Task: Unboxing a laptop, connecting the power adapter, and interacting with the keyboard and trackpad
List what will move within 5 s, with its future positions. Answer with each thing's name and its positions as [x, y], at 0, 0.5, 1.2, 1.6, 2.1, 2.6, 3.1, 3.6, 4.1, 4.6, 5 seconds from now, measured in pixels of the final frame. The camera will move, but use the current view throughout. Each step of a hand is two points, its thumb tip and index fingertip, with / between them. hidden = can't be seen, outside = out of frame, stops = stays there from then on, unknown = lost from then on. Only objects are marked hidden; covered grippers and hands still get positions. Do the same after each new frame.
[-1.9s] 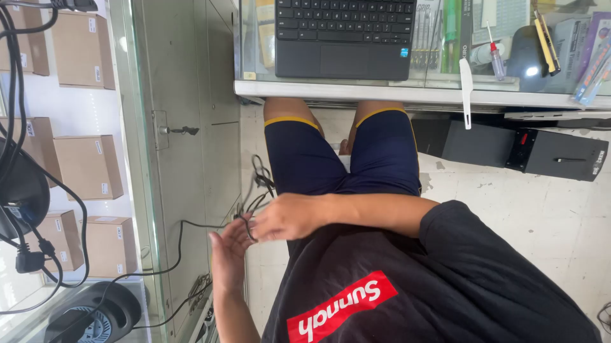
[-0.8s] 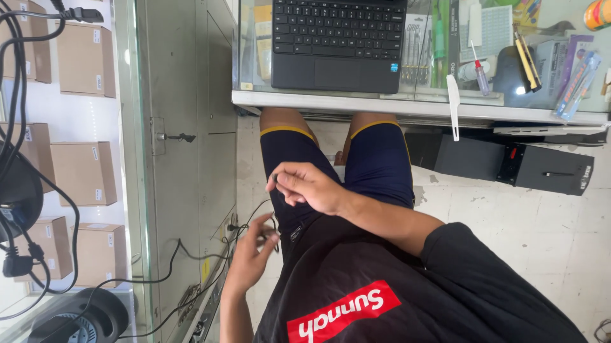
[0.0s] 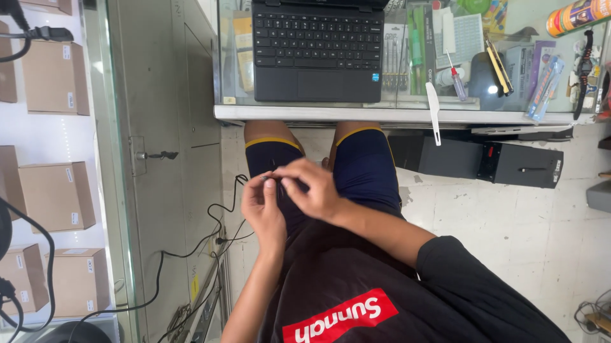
black power adapter with cable: [267, 179] [229, 160] [191, 243] outside outside [27, 289] [304, 217] [389, 208] [385, 214] [357, 215] [299, 210]
left hand: [269, 179]/[269, 175] [238, 114]/[242, 114] [222, 197]/[216, 187] outside outside outside [241, 217]/[279, 187] [270, 193]/[259, 189] [297, 218]/[284, 207] [292, 219]/[251, 192] [237, 205]/[242, 189]
right hand: [285, 171]/[281, 166] [399, 30]/[397, 23] [233, 199]/[226, 197] [108, 318]/[96, 287] outside [44, 287]/[46, 269] [325, 222]/[290, 202] [392, 203]/[401, 200] [386, 203]/[416, 177] [364, 209]/[358, 188] [320, 227]/[307, 183]

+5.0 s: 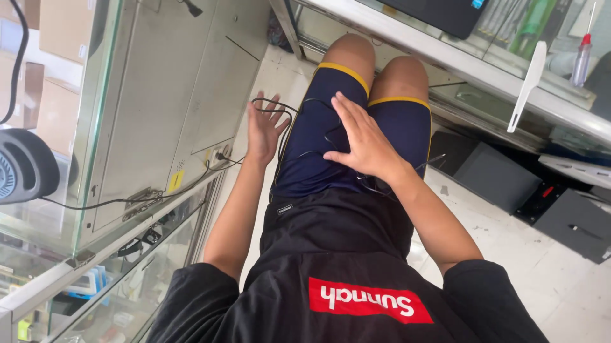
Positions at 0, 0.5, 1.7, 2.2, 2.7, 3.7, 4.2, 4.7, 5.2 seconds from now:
black power adapter with cable: [310, 143] [356, 111] [337, 128] [320, 135] [338, 132] [342, 146] [347, 151] [343, 152] [340, 153]
left hand: [247, 102]/[260, 92] [344, 102]/[345, 67] [332, 105]/[336, 91] [307, 112]/[306, 99] [357, 147]/[349, 113] [313, 151]/[306, 155] [330, 171]/[321, 169] [326, 170]/[315, 167] [325, 171]/[315, 167]
right hand: [324, 160]/[332, 99] [350, 112]/[358, 107] [377, 139]/[385, 91] [340, 139]/[346, 137] [359, 126]/[348, 126] [383, 4]/outside outside outside outside

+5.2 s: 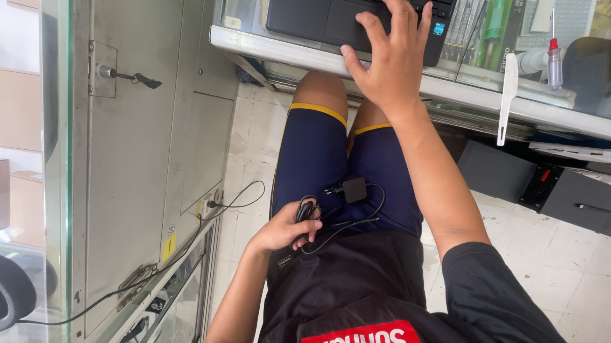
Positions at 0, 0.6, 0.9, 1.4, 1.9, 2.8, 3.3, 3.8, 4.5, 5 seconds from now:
black power adapter with cable: [334, 202] [335, 202] [334, 202] [335, 202] [333, 200] [296, 191] [314, 193] [336, 201] [333, 207] [306, 215]
left hand: [322, 224]/[311, 222] [322, 223]/[311, 221] [322, 223]/[311, 222] [321, 223]/[310, 222] [307, 214]/[298, 215] [293, 179]/[296, 181] [266, 168]/[274, 170] [347, 200]/[348, 209] [266, 204]/[283, 214] [264, 201]/[278, 212]
right hand: [346, 42]/[360, 21] [345, 43]/[365, 18] [347, 43]/[355, 23] [347, 43]/[361, 20] [347, 45]/[365, 18] [320, 203]/[318, 198] [424, 149]/[415, 150] [347, 228]/[347, 210] [375, 198]/[376, 194] [343, 209]/[345, 202]

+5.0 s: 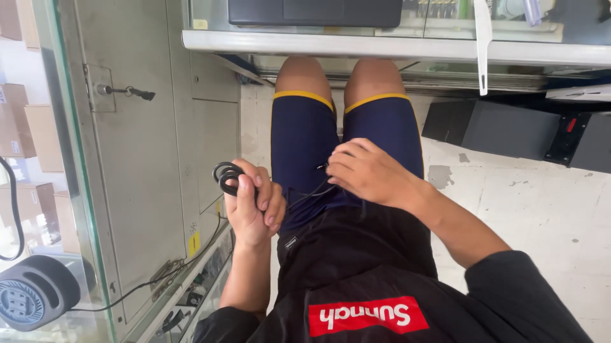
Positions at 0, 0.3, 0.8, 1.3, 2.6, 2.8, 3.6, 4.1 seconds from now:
black power adapter with cable: [286, 186] [314, 178] [333, 169] [326, 168] [329, 162] [320, 153] [302, 161] [301, 177]
left hand: [238, 175]/[255, 184] [217, 186]/[237, 188] [335, 195]/[324, 159] [341, 194]/[333, 167] [325, 165]/[318, 162] [301, 151]/[298, 151] [316, 163]/[311, 169] [314, 195]/[301, 180]
right hand: [326, 177]/[329, 171] [361, 207]/[365, 205] [432, 159]/[426, 170] [346, 191]/[347, 192] [351, 165]/[351, 156] [355, 200]/[347, 182] [317, 154]/[319, 139] [300, 171]/[291, 125]

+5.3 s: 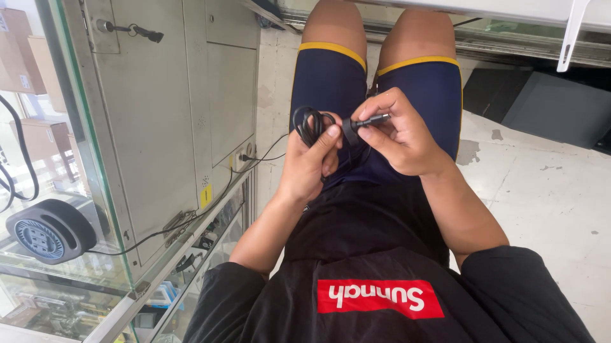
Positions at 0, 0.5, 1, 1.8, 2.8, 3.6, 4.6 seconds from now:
black power adapter with cable: [327, 127] [315, 112] [294, 122] [304, 117] [306, 119] [329, 120] [325, 114]
left hand: [336, 125]/[342, 123] [325, 113]/[331, 105] [295, 138]/[287, 126] [305, 110]/[311, 110] [324, 123]/[323, 128] [325, 136]/[313, 117] [322, 127]/[321, 113]
right hand: [361, 128]/[364, 115] [359, 113]/[357, 96] [316, 130]/[319, 142] [349, 142]/[337, 146] [329, 116]/[327, 104] [335, 102]/[329, 100] [350, 113]/[337, 102]

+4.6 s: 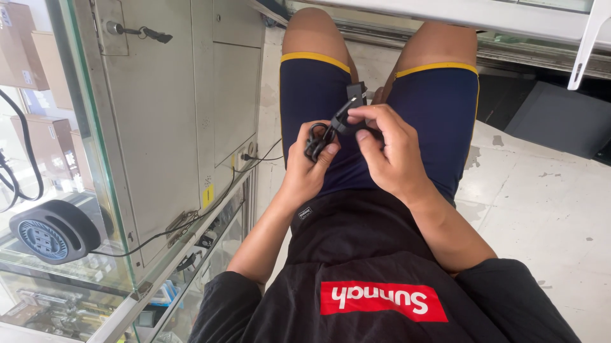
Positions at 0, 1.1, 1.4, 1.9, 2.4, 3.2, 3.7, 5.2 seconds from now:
black power adapter with cable: [334, 127] [367, 119] [361, 120] [348, 115] [330, 125] [360, 194] [369, 206] [366, 102]
left hand: [331, 139]/[330, 124] [347, 134]/[353, 123] [346, 140]/[346, 124] [351, 134]/[331, 113] [347, 153]/[321, 121] [361, 242]/[345, 207] [369, 237]/[335, 203] [290, 114]/[315, 104]
right hand: [360, 127]/[348, 116] [364, 112]/[361, 104] [345, 122]/[345, 116] [338, 147]/[337, 138] [347, 143]/[346, 138] [340, 185]/[352, 164] [359, 214]/[366, 190] [382, 95]/[363, 93]

